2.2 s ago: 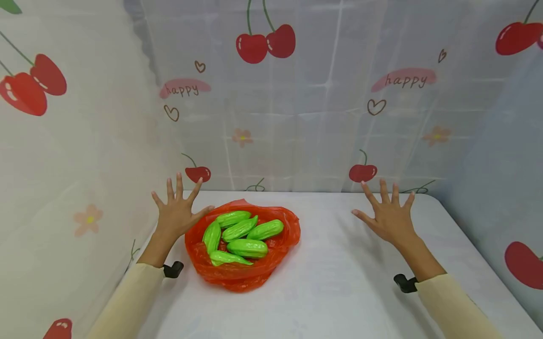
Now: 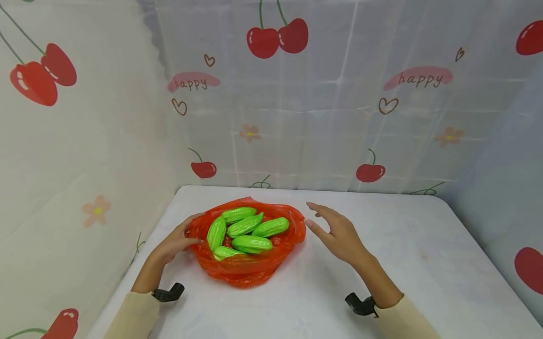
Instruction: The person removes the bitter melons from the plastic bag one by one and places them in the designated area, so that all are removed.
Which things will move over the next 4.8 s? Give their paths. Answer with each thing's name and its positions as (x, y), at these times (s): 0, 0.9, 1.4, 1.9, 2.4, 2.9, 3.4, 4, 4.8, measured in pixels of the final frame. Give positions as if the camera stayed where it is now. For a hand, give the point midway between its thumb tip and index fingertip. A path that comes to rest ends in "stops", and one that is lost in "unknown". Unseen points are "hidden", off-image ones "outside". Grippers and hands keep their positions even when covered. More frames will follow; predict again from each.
green bitter melon: (252, 244) (252, 244) (252, 244) (253, 244) (253, 245) (253, 246) (253, 245) (255, 242) (263, 230)
right hand: (309, 215) (271, 228) (265, 236) (263, 243) (264, 246) (265, 247) (265, 246) (266, 241) (274, 230)

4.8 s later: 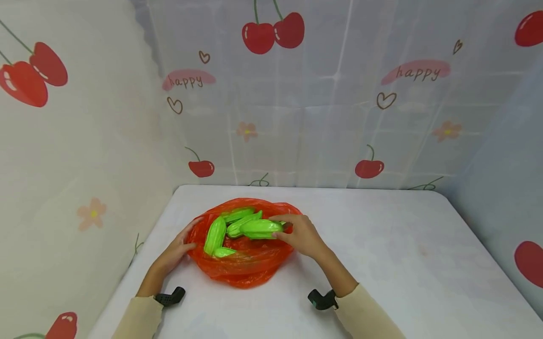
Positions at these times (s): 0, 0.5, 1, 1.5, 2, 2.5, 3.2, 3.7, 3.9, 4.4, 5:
green bitter melon: (262, 229) (269, 221) (275, 214) (282, 210) (289, 205) (297, 201) (307, 196) (312, 196) (314, 196) (320, 195) (326, 197)
right hand: (273, 229) (281, 221) (287, 215) (295, 210) (304, 206) (312, 202) (322, 198) (327, 197) (328, 197) (336, 196) (341, 198)

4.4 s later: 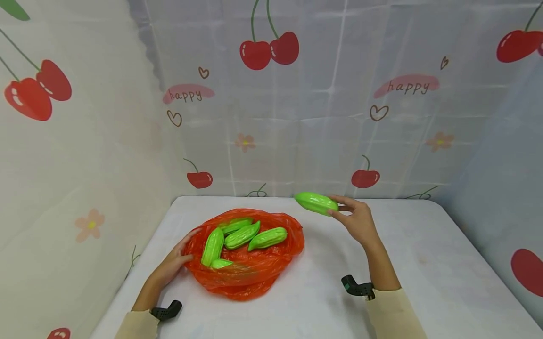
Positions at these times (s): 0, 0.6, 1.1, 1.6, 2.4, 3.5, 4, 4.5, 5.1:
green bitter melon: (316, 203) (322, 206) (327, 206) (331, 209) (334, 214) (335, 219) stops
right hand: (332, 205) (338, 206) (343, 208) (346, 209) (348, 215) (349, 219) stops

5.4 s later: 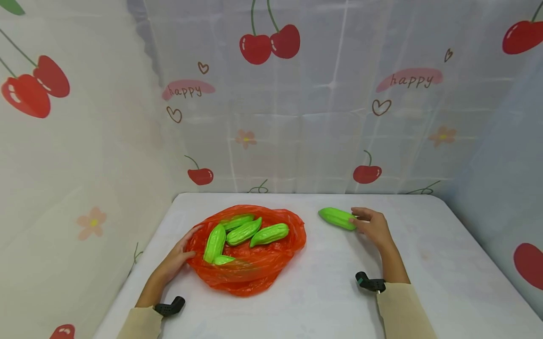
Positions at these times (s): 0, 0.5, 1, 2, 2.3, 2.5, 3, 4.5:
right hand: (354, 214) (355, 207) (345, 201) (309, 208) (304, 209) (297, 212) (287, 218) (277, 233)

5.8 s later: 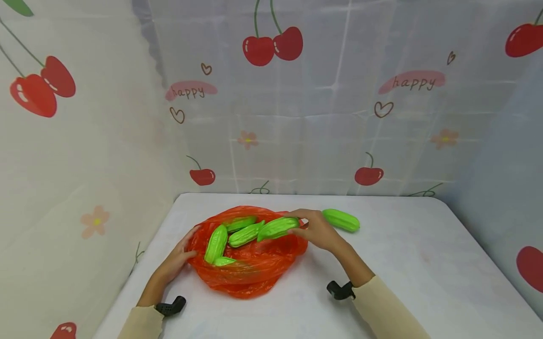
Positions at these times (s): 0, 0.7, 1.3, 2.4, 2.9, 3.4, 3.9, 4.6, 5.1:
green bitter melon: (278, 228) (298, 229) (315, 232) (344, 230) (349, 233) (352, 233) stops
right hand: (289, 225) (310, 227) (328, 231) (358, 228) (363, 231) (366, 231) stops

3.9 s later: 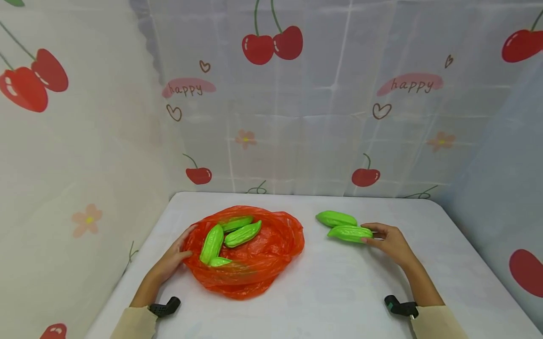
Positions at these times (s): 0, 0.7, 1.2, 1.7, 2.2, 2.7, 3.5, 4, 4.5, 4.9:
right hand: (364, 232) (364, 233) (364, 234) (367, 233) (369, 230) (357, 226) (310, 235) (280, 242) (257, 249) (243, 252)

